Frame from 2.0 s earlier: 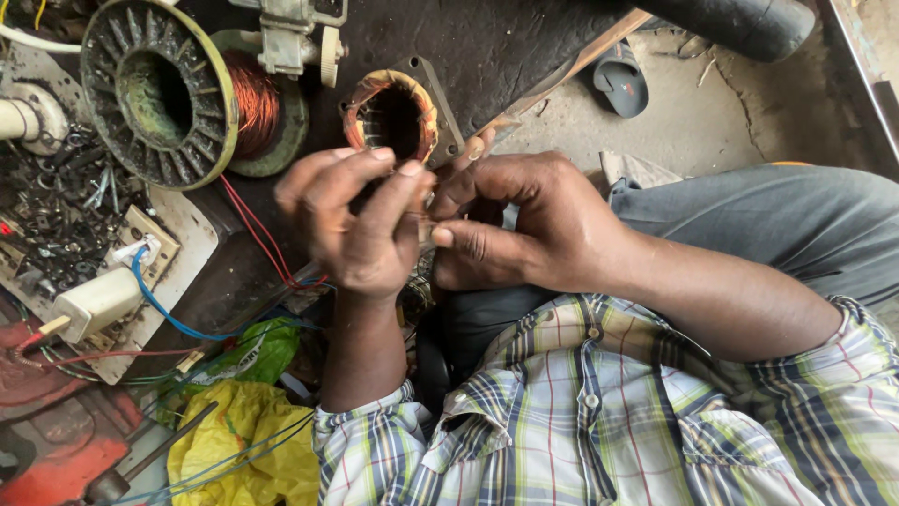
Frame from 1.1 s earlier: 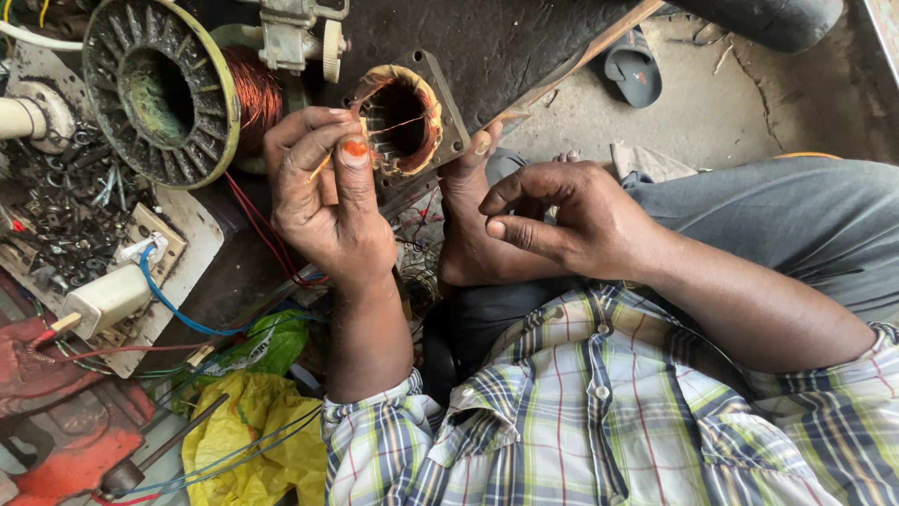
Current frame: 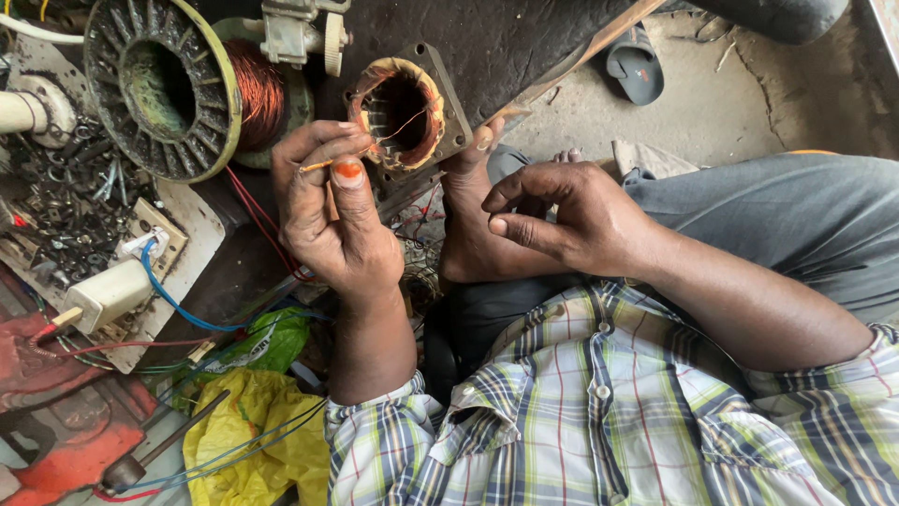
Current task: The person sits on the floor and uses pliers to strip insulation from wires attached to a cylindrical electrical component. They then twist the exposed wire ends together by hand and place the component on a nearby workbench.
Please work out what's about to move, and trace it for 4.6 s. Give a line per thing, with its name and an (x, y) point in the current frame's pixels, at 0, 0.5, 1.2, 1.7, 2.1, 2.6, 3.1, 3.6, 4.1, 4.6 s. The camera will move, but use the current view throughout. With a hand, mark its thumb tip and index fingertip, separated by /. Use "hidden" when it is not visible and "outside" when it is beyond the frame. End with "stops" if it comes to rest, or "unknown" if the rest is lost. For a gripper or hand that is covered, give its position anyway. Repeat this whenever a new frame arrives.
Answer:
copper wire piece with yellow sleeve: (364, 149) hidden hidden hidden hidden (524, 72) stops
left hand: (350, 162)/(363, 134) (517, 189)/(499, 162) (414, 195)/(316, 146) (419, 172)/(332, 86) (432, 176)/(330, 94) (474, 168)/(361, 110) (470, 167)/(362, 118) (497, 234)/(475, 201) (501, 219)/(502, 208) (503, 218)/(511, 205)
right hand: (497, 230)/(491, 211) (522, 241)/(519, 221) (508, 261)/(504, 243) (527, 254)/(521, 237) (489, 208)/(493, 168) (497, 178)/(499, 161) (519, 210)/(516, 201) (514, 224)/(522, 207) (514, 231)/(516, 211) (526, 227)/(525, 223)

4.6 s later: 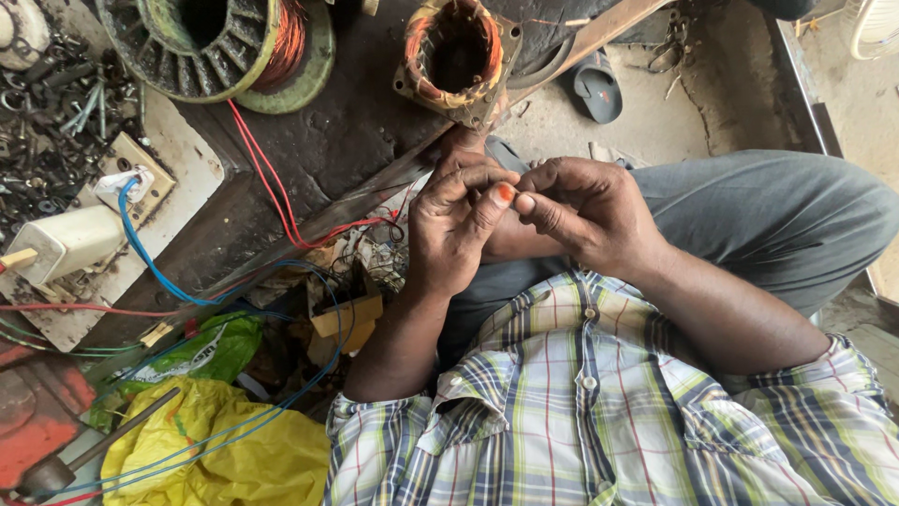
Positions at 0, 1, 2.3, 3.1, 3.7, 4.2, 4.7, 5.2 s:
short thin dark wire: (515, 194) (513, 190) (518, 191) (509, 185) (505, 180) (504, 179) (505, 179) (504, 186)
left hand: (505, 193)/(513, 181) (505, 190)/(511, 181) (506, 192)/(512, 184) (495, 177)/(500, 175) (487, 169)/(490, 164) (485, 171)/(488, 164) (484, 173)/(485, 166) (496, 194)/(495, 179)
right hand: (524, 205)/(521, 204) (520, 206)/(524, 192) (527, 200)/(518, 193) (522, 200)/(521, 198) (521, 199)/(521, 195) (520, 195)/(519, 193) (519, 195)/(517, 189) (508, 198)/(512, 181)

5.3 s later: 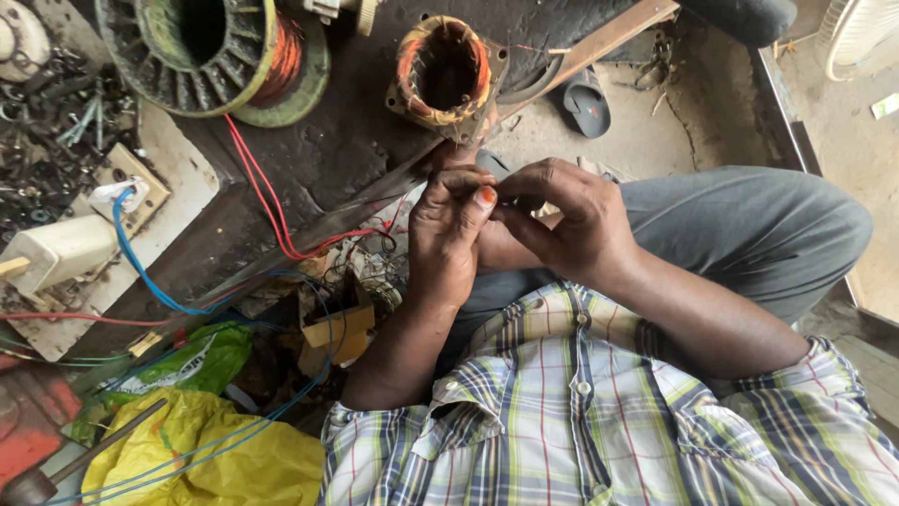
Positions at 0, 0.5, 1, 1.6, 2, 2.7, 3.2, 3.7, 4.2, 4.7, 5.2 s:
short thin dark wire: (496, 197) (473, 186) (479, 182) (476, 185) (478, 189) (478, 182) (482, 183) (484, 181) (499, 201) (500, 196) (504, 183)
large metal shears: hidden hidden hidden hidden hidden hidden hidden outside outside outside (896, 27)
left hand: (485, 196)/(486, 184) (489, 204)/(490, 191) (479, 207)/(476, 192) (476, 203)/(467, 192) (479, 204)/(464, 188) (479, 199)/(468, 184) (484, 201)/(471, 181) (487, 198)/(481, 186) (481, 193)/(488, 181) (477, 192)/(481, 182) (487, 184)/(490, 174)
right hand: (501, 212)/(504, 191) (486, 186)/(487, 181) (497, 186)/(493, 178) (497, 191)/(484, 179) (499, 188)/(490, 185) (495, 188)/(491, 186) (497, 180)/(492, 181) (501, 184)/(497, 180) outside outside (794, 130)/(796, 114)

